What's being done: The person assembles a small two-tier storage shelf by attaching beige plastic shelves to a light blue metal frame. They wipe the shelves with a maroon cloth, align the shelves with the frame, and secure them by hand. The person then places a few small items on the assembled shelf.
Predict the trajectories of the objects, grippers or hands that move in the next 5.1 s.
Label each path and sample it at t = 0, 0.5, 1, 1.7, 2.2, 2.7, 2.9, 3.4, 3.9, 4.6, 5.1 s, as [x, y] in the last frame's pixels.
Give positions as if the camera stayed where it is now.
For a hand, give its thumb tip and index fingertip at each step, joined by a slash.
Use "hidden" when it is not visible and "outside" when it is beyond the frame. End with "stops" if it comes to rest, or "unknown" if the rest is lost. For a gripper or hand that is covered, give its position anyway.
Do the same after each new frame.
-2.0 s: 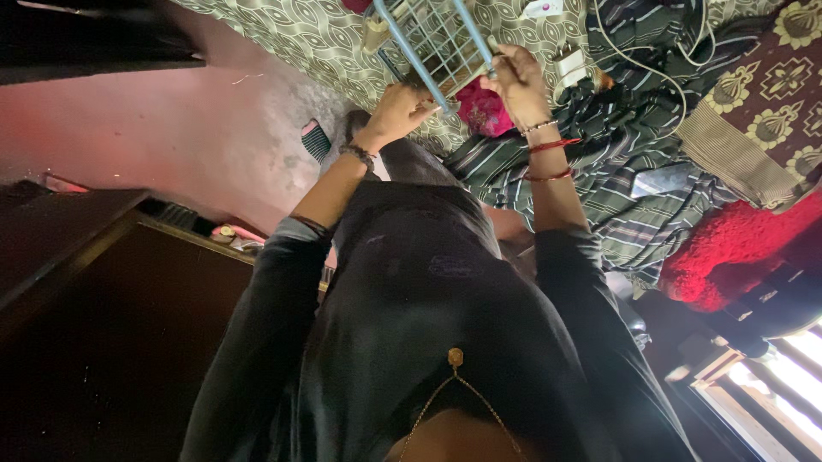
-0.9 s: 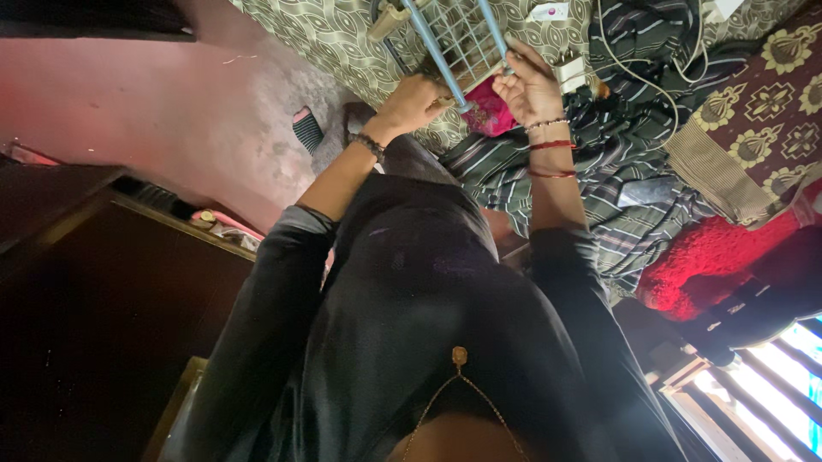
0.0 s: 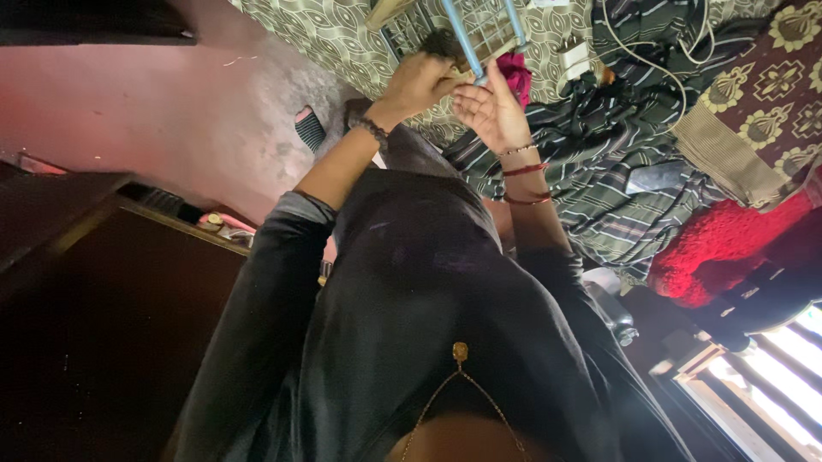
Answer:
two-tier beige shelf with light blue frame: [456, 28] [456, 34] [467, 25] outside outside hidden hidden hidden hidden hidden hidden
left hand: [460, 83]/[449, 81] [453, 91]/[451, 85] [468, 96]/[465, 94] [484, 75]/[483, 38] outside unknown
right hand: [499, 65]/[468, 80] [485, 82]/[475, 80] [497, 77]/[483, 79] [556, 39]/[555, 28] outside outside outside unknown

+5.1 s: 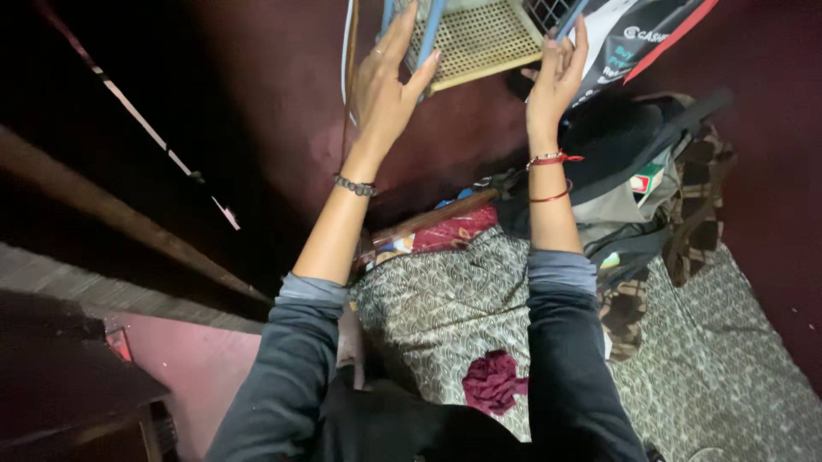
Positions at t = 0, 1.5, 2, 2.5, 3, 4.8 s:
two-tier beige shelf with light blue frame: [482, 33] [375, 230] stops
left hand: [436, 57]/[409, 1] [502, 305]/[509, 274] [495, 410]/[508, 401] [502, 441]/[511, 442] [474, 450]/[483, 449] unknown
right hand: [550, 44]/[582, 17] [493, 311]/[498, 304] outside outside unknown

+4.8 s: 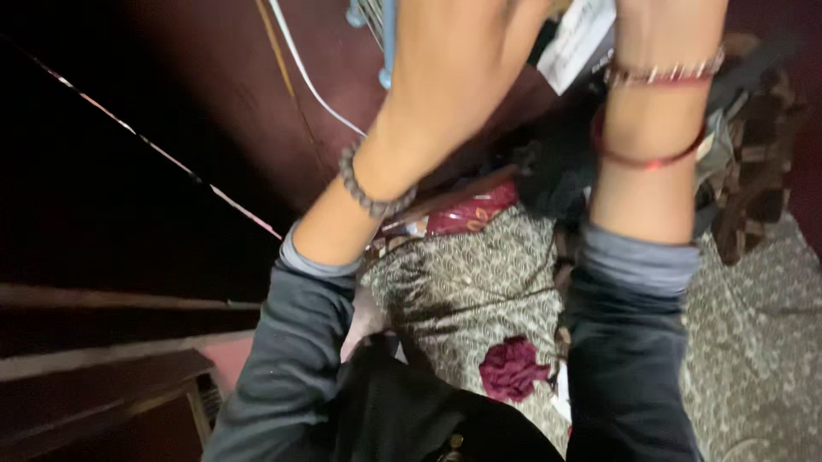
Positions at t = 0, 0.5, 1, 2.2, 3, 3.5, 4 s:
bunch of small packets and toiletries: [563, 389] [563, 389] hidden [525, 326] [525, 363] [513, 355] [525, 347]

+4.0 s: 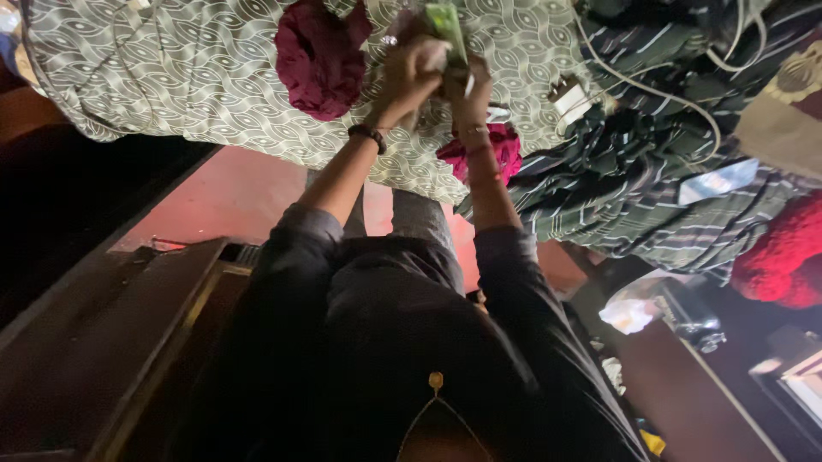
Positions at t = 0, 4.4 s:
right hand: [443, 67]/[454, 59] [547, 37]/[559, 32]

